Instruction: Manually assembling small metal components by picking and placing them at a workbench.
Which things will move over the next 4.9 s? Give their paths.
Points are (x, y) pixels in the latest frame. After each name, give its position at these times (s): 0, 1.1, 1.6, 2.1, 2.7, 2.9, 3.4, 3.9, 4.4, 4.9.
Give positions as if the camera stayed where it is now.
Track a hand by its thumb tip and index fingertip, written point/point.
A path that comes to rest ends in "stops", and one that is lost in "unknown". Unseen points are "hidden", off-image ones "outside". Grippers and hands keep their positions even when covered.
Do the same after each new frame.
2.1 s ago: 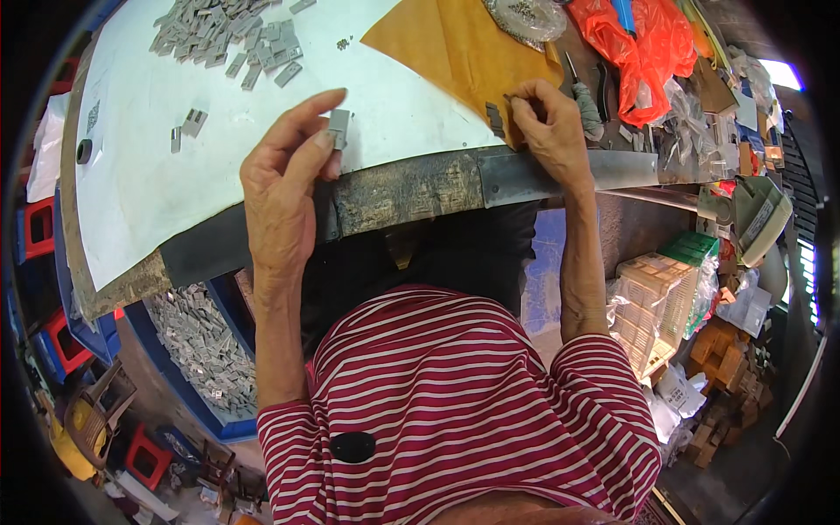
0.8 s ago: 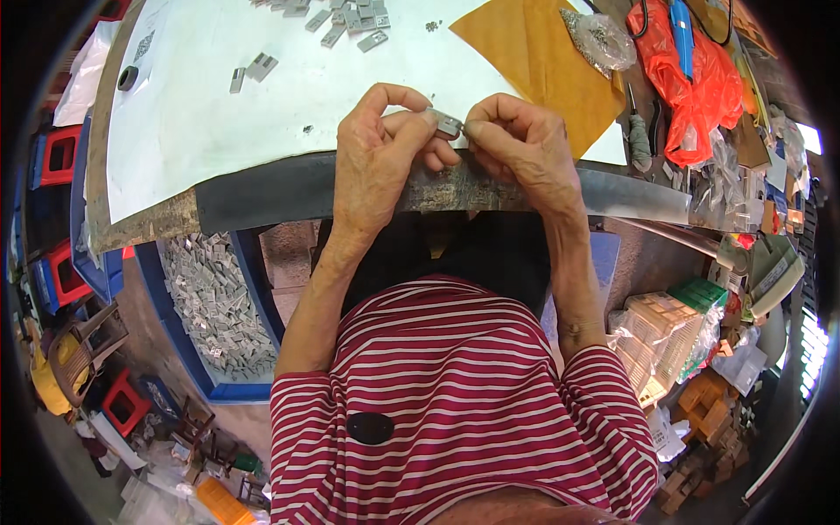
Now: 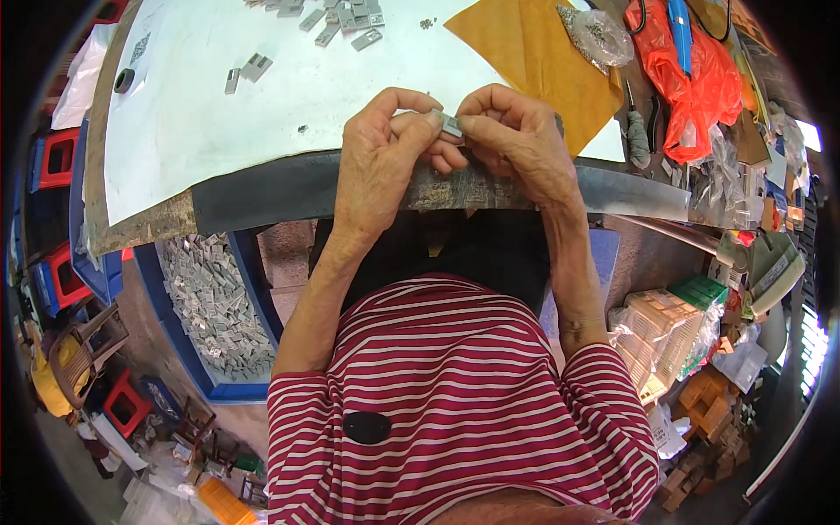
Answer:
gray rectangular plate: (449, 126) (446, 136) (375, 108) (270, 88) hidden hidden hidden hidden (265, 80) (265, 80)
gray rectangular plate: (327, 35) (327, 35) (327, 35) (327, 35) (327, 35) (327, 35) (322, 43) (336, 51) (393, 86) (434, 113)
left hand: (436, 114)/(441, 112) (438, 142)/(436, 130) (370, 121)/(365, 105) (273, 97)/(264, 91) (268, 82)/(260, 82) (286, 63)/(278, 62) (314, 48)/(304, 45) (332, 59)/(329, 41) (389, 95)/(387, 64) (432, 118)/(432, 88)
right hand: (464, 121)/(463, 126) (464, 130)/(463, 128) (460, 107)/(443, 106) (493, 127)/(474, 122) (525, 152)/(507, 142) (535, 158)/(517, 148) (595, 124)/(585, 119) (565, 118)/(565, 110) (563, 122)/(564, 117) (564, 123)/(570, 120)

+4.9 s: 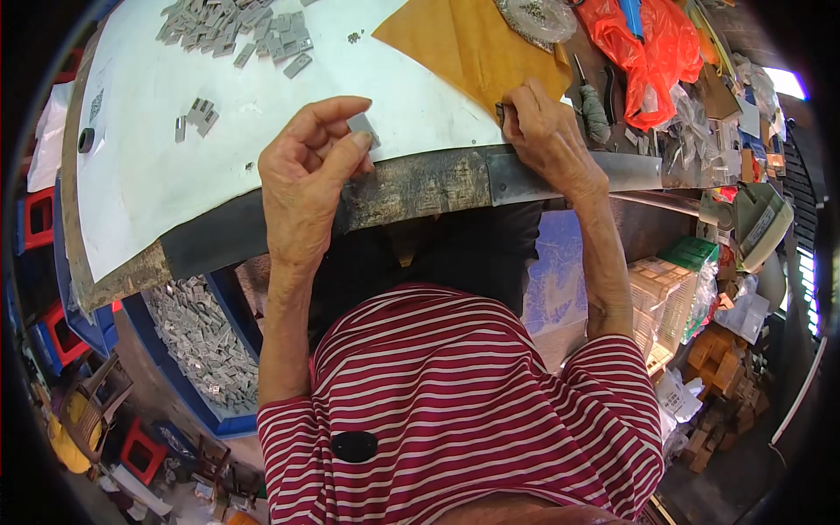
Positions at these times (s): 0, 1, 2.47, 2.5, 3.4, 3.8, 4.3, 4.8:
gray rectangular plate: (362, 130) (387, 139) (399, 146) (400, 146) (404, 154) (405, 146) (377, 139) (216, 140)
small dark metal insert: (500, 110) (449, 122) (419, 143) (419, 144) hidden hidden hidden hidden
left hand: (364, 134)/(361, 103) (375, 132)/(379, 127) (394, 149)/(396, 133) (393, 149)/(396, 133) (397, 152)/(406, 136) (400, 152)/(403, 135) (373, 153)/(367, 134) (223, 142)/(216, 142)
right hand: (512, 111)/(517, 106) (462, 116)/(454, 127) (425, 138)/(426, 147) (425, 139)/(426, 148) (422, 143)/(422, 145) (425, 134)/(423, 135) (406, 132)/(399, 124) (428, 132)/(420, 125)

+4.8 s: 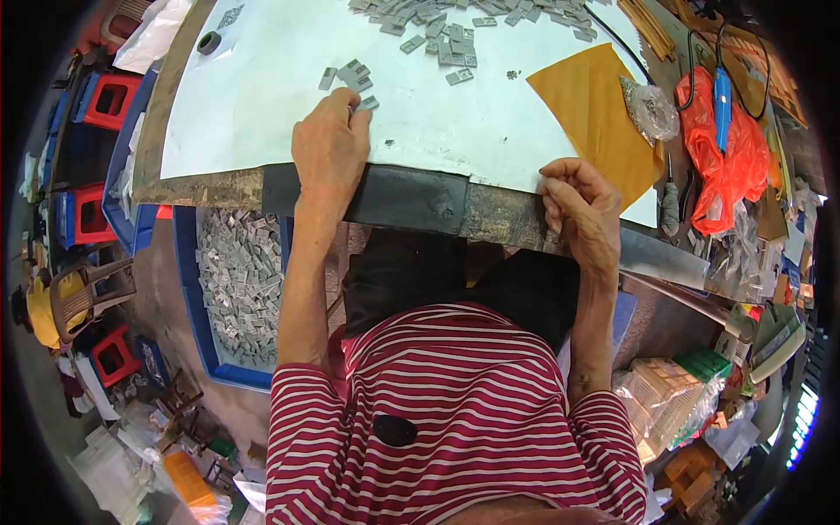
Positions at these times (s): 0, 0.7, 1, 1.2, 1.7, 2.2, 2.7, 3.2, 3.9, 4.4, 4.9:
gray rectangular plate: (366, 105) (353, 94) stops
gray rectangular plate: (459, 76) (459, 76) (459, 76) (459, 76) (462, 78) (462, 101) (476, 125) (491, 141) (521, 164) (535, 168) (526, 169)
small dark metal insert: hidden hidden hidden hidden hidden hidden hidden (602, 180) (616, 179) (606, 174) (557, 171)
left hand: (367, 110)/(359, 107) (350, 100)/(342, 98) (353, 93)/(345, 90) (394, 90)/(388, 86) (453, 82)/(448, 73) (451, 107)/(446, 99) (463, 130)/(460, 122) (479, 146)/(478, 136) (511, 163)/(515, 154) (528, 173)/(528, 158) (521, 176)/(522, 159)
right hand: (550, 180)/(545, 172) (553, 190)/(549, 182) (552, 191)/(548, 183) (551, 190)/(548, 182) (549, 196)/(546, 187) (619, 185)/(620, 178) (609, 184)/(613, 180) (610, 185)/(615, 181) (621, 182)/(618, 188) (616, 173)/(606, 178) (565, 169)/(559, 169)

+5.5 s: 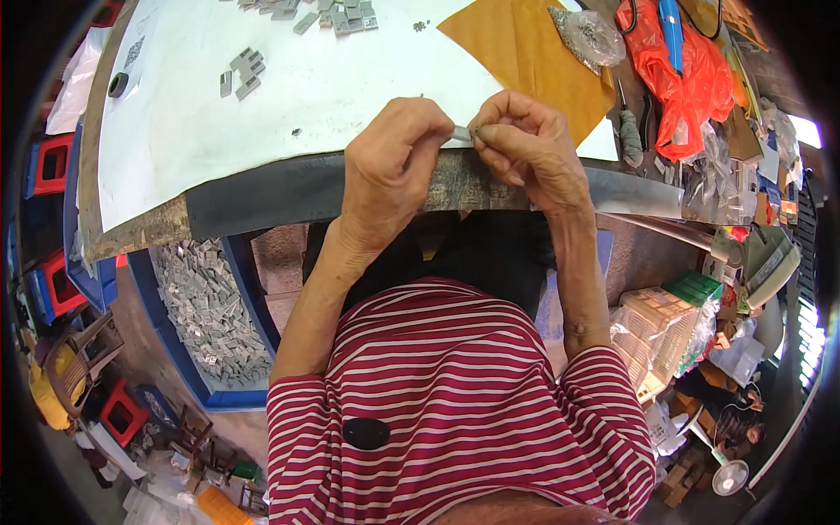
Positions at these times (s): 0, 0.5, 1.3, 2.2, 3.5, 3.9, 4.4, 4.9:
gray rectangular plate: (461, 133) (474, 150) (467, 139) (452, 135) (208, 85) stops
left hand: (437, 130)/(443, 122) (447, 153)/(459, 148) (459, 153)/(462, 127) (450, 148)/(443, 128) (209, 90)/(202, 87) (237, 52)/(242, 38) (299, 27)/(299, 22) (300, 27)/(301, 22)
right hand: (484, 131)/(480, 127) (487, 146)/(482, 137) (484, 137)/(486, 132) (474, 127)/(465, 124) (490, 132)/(478, 131) (499, 142)/(489, 139) (569, 141)/(558, 133) (561, 121)/(562, 114)

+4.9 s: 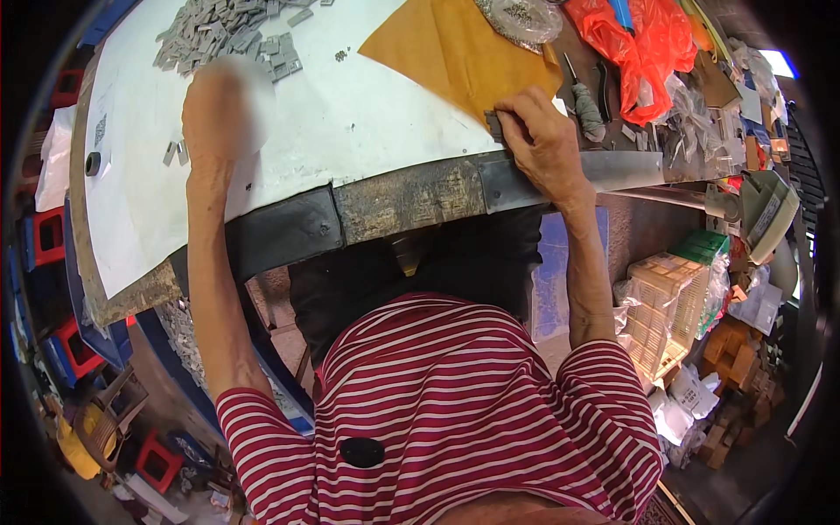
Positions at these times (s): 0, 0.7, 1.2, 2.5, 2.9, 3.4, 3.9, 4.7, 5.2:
gray rectangular plate: (235, 84) (241, 83) (247, 86) (358, 144) (366, 147) (369, 155) (372, 157) (270, 150) (190, 178)
small dark metal insert: hidden hidden (500, 111) (396, 148) (387, 152) hidden hidden hidden hidden
left hand: (237, 82)/(237, 77) (239, 84)/(241, 72) (246, 93)/(240, 77) (351, 140)/(347, 129) (359, 146)/(359, 128) (367, 154)/(366, 137) (364, 156)/(365, 139) (275, 160)/(266, 147) (191, 187)/(184, 183)
right hand: (507, 112)/(505, 105) (507, 120)/(510, 115) (512, 111)/(510, 105) (405, 142)/(402, 151) (393, 148)/(394, 155) (390, 150)/(388, 147) (389, 152)/(383, 147) (384, 122)/(368, 127) (416, 130)/(400, 128)

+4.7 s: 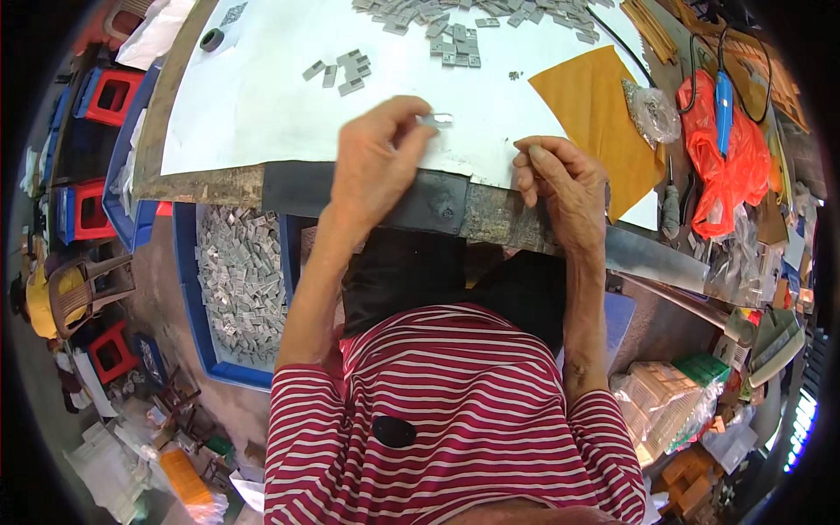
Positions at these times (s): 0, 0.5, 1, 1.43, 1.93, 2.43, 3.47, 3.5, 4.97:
gray rectangular plate: (437, 121) (323, 103) stops
gray rectangular plate: hidden hidden hidden hidden hidden (499, 101) (516, 176) (516, 176) (514, 184)
left hand: (432, 131)/(427, 116) (319, 112)/(311, 105) (378, 93)/(373, 76) (447, 63)/(450, 43) (446, 41)/(451, 32) (490, 93)/(492, 78) (508, 169)/(512, 160) (509, 170)/(512, 161) (506, 178)/(511, 169)
right hand: (538, 150)/(520, 147) (556, 169)/(541, 160) (572, 183)/(558, 174) (588, 196)/(573, 186) (643, 182)/(635, 174) (613, 182)/(614, 178) (611, 174)/(614, 170) (611, 175)/(613, 172) (620, 164)/(620, 163)

